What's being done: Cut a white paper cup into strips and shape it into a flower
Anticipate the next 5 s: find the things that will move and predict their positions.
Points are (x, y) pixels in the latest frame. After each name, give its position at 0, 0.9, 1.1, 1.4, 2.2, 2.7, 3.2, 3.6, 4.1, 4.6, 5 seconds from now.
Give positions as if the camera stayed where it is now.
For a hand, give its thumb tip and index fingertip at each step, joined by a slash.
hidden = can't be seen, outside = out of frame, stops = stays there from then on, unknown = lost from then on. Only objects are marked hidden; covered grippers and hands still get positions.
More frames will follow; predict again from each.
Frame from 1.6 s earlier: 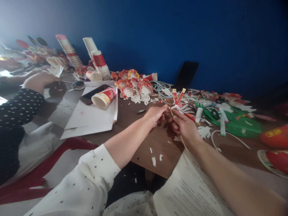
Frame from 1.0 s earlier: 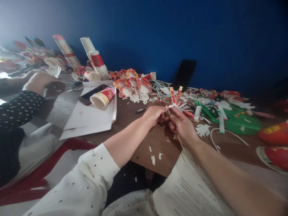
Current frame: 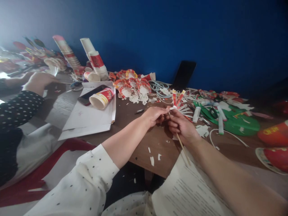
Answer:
right hand: (169, 116)/(168, 108) (168, 116)/(168, 110) (168, 116)/(167, 112) (167, 116)/(167, 114) (168, 116)/(166, 113) (167, 116)/(165, 112) (166, 117)/(165, 109) (166, 117)/(166, 109) (167, 117)/(165, 111) (167, 117)/(166, 114) (166, 117)/(166, 114)

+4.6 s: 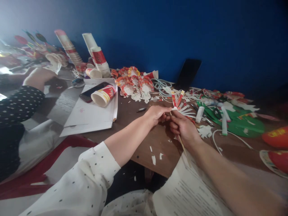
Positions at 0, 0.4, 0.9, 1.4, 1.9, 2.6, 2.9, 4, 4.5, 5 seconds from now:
right hand: (170, 117)/(169, 113) (169, 116)/(169, 113) (170, 116)/(169, 114) (170, 115)/(171, 115) (170, 116)/(168, 113) (168, 116)/(168, 114) (169, 116)/(168, 111) (169, 115)/(174, 117) (169, 115)/(171, 115) (170, 119)/(171, 117)

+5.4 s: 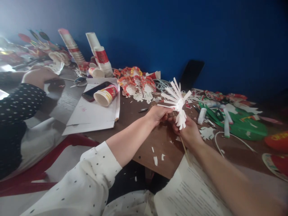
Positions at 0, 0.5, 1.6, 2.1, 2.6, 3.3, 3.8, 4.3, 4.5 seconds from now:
red and white paper cup flower with cut strips: (179, 103) (178, 104) (183, 103) (189, 102) (180, 103) (186, 104) (187, 104) stops
thin wooden stick: (182, 140) (182, 140) (185, 137) stops
left hand: (174, 111)/(172, 110) (173, 110)/(173, 109) (180, 110)/(176, 111) (168, 101)/(167, 104) (164, 102)/(165, 103) (172, 110)/(174, 111) stops
right hand: (172, 120)/(173, 119) (173, 117)/(173, 118) (178, 115)/(179, 113) (180, 112)/(181, 111) (176, 116)/(176, 112) (174, 116)/(174, 110) stops

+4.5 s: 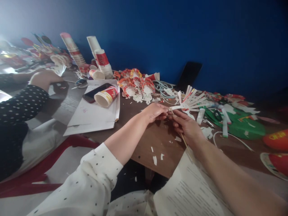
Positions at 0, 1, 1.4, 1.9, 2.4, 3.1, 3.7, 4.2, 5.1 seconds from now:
thin wooden stick: (183, 137) (184, 138) (184, 137) (185, 137) (183, 137) (182, 138) (182, 138) (184, 144) (186, 149)

